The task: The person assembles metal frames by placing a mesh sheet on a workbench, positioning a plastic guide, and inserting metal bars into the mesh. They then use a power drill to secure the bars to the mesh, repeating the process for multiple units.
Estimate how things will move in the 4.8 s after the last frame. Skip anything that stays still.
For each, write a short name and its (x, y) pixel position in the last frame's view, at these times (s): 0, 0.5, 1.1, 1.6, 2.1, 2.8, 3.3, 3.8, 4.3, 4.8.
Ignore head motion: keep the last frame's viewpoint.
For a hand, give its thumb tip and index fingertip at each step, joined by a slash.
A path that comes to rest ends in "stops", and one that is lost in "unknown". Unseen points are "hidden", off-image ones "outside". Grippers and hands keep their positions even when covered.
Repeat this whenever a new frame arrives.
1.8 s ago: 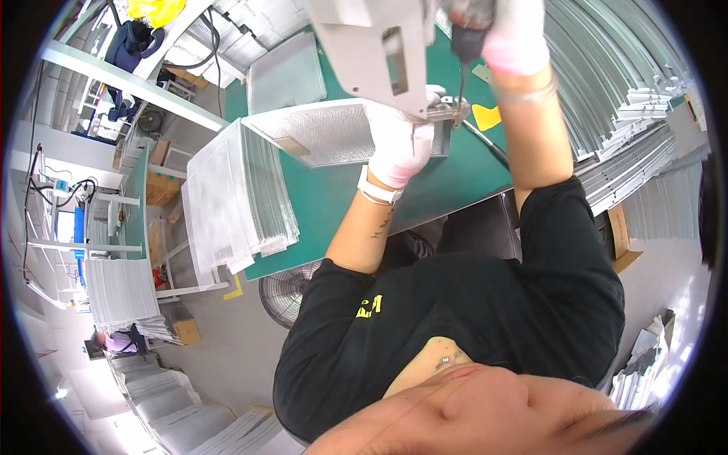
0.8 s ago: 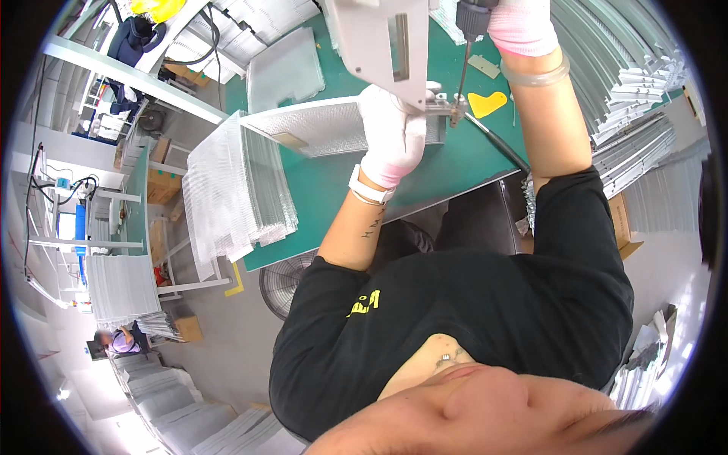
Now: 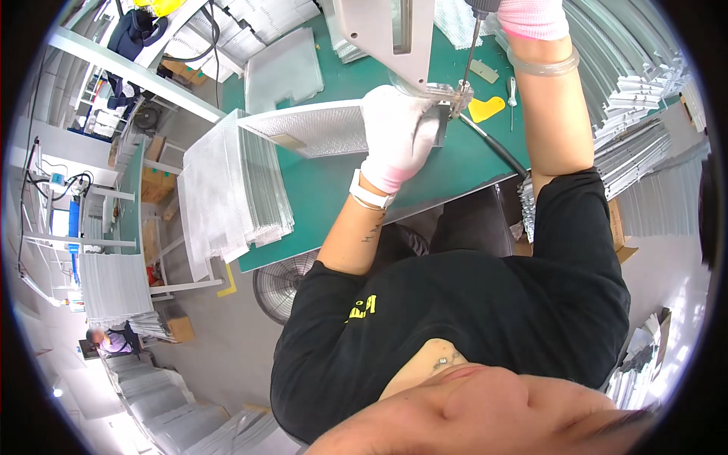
orange and black power drill with gray screw feeder: (409, 25) (395, 20) (351, 27) (325, 55) (331, 105) (344, 81) (351, 98) (354, 149) (356, 192) (389, 125)
metal-framed mesh filter panel: (333, 127) (339, 127) (338, 122) hidden hidden (371, 202) (419, 220) (449, 240) (465, 242) (450, 238)
left hand: (437, 118)/(441, 101) (454, 105)/(443, 97) (444, 95)/(441, 89) (450, 99)/(442, 92) (450, 105)/(437, 103) (386, 276)/(387, 270) (390, 191)/(383, 182) (433, 229)/(423, 211) (447, 239)/(443, 216) (437, 227)/(428, 205)

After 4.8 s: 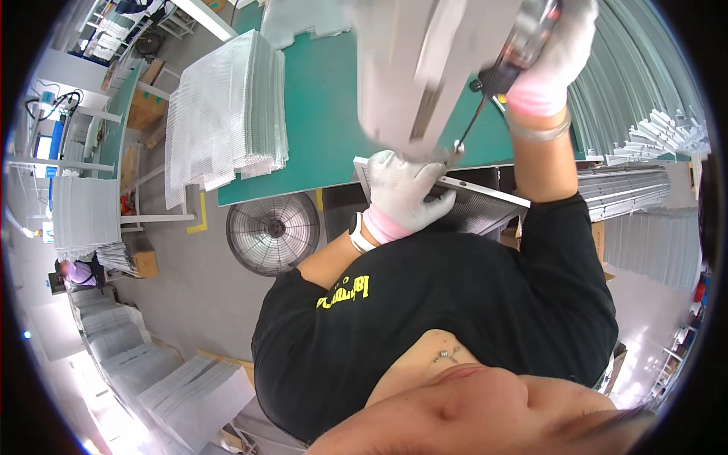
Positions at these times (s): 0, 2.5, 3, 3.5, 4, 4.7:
metal-framed mesh filter panel: (461, 207) (405, 106) (415, 71) (392, 82) (390, 74) (360, 70)
hammer with black handle: (495, 105) (495, 105) (495, 105) (502, 112) (481, 113) (630, 90)
left hand: (448, 193)/(446, 167) outside (373, 14)/(382, 11) (458, 56)/(459, 42) (455, 55)/(453, 41) (477, 71)/(451, 43)
right hand: outside outside (471, 104)/(472, 94) (509, 139)/(520, 122) (463, 141)/(453, 134) (605, 132)/(631, 94)

